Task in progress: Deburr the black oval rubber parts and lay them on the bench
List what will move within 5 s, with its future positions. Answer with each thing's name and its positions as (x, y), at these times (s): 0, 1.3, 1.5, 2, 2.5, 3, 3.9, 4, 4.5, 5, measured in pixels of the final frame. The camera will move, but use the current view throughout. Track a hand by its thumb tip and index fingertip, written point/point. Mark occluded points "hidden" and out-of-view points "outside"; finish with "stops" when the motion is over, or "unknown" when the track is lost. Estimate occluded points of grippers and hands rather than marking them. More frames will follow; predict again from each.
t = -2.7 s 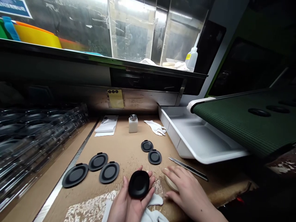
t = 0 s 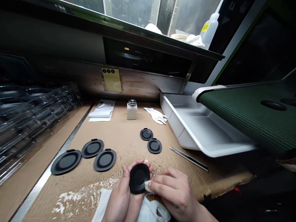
cream half-round felt pad: (149, 186) (143, 191) (143, 191) (182, 166) (152, 177) (147, 176) (141, 182) (137, 188) (166, 175) (174, 178)
slim metal utility knife: (190, 159) (190, 159) (190, 159) (190, 159) (190, 159) (190, 159) (190, 159) (190, 159) (190, 159) (181, 159)
left hand: (129, 164)/(142, 162) (133, 167)/(148, 166) (133, 166)/(148, 165) (126, 165)/(146, 163) (130, 165)/(145, 163) (130, 165)/(145, 161) (123, 167)/(141, 162) (124, 167)/(141, 163) (128, 168)/(139, 157) (126, 169)/(137, 162)
right hand: (155, 192)/(146, 186) (149, 186)/(143, 194) (148, 186)/(142, 195) (181, 164)/(180, 156) (155, 188)/(146, 180) (157, 181)/(150, 172) (141, 185)/(136, 176) (138, 193)/(132, 184) (168, 184)/(164, 170) (182, 158)/(180, 158)

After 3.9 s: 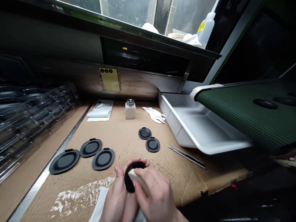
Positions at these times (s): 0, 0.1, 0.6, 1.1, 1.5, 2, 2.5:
cream half-round felt pad: (138, 179) (133, 185) (163, 173) (170, 175) stops
slim metal utility knife: (187, 157) (187, 157) (187, 157) (179, 157) (142, 175) (131, 171) (130, 171)
left hand: (121, 166)/(138, 160) (121, 166)/(139, 162) (127, 166)/(137, 156) (124, 167)/(135, 160) (122, 166)/(131, 155) stops
right hand: (138, 183)/(133, 174) (136, 190)/(130, 182) (166, 182)/(162, 168) (180, 156)/(178, 156) (151, 178)/(145, 167) (139, 178)/(134, 166) (140, 178)/(133, 167)

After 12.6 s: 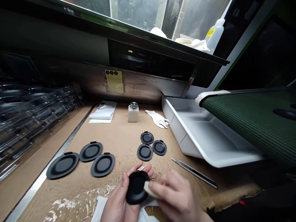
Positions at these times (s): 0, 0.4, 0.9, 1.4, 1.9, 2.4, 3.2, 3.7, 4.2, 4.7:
cream half-round felt pad: (150, 189) (149, 183) (144, 203) (129, 195) (138, 187) (142, 182) (144, 185) (166, 173) (138, 202) (156, 189)
left hand: (132, 172)/(141, 164) (130, 172)/(142, 167) (128, 172)/(141, 169) (123, 174)/(140, 171) (123, 173)/(140, 168) (125, 172)/(142, 169) (131, 171)/(144, 164) (122, 174)/(144, 168) (126, 174)/(143, 171) (124, 173)/(141, 170)
right hand: (161, 189)/(151, 179) (154, 186)/(144, 181) (151, 205)/(142, 200) (138, 195)/(129, 190) (144, 192)/(138, 180) (150, 189)/(142, 179) (152, 186)/(146, 183) (171, 179)/(165, 168) (145, 209)/(140, 198) (159, 195)/(153, 187)

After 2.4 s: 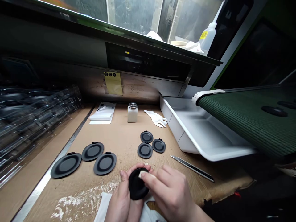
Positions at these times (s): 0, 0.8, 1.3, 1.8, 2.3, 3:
cream half-round felt pad: (143, 176) (145, 178) (165, 168) (140, 194) (156, 182) (168, 165)
right hand: (150, 183)/(143, 174) (153, 179)/(147, 177) (170, 173)/(164, 163) (146, 200)/(141, 191) (159, 188)/(153, 181) (171, 171)/(164, 165)

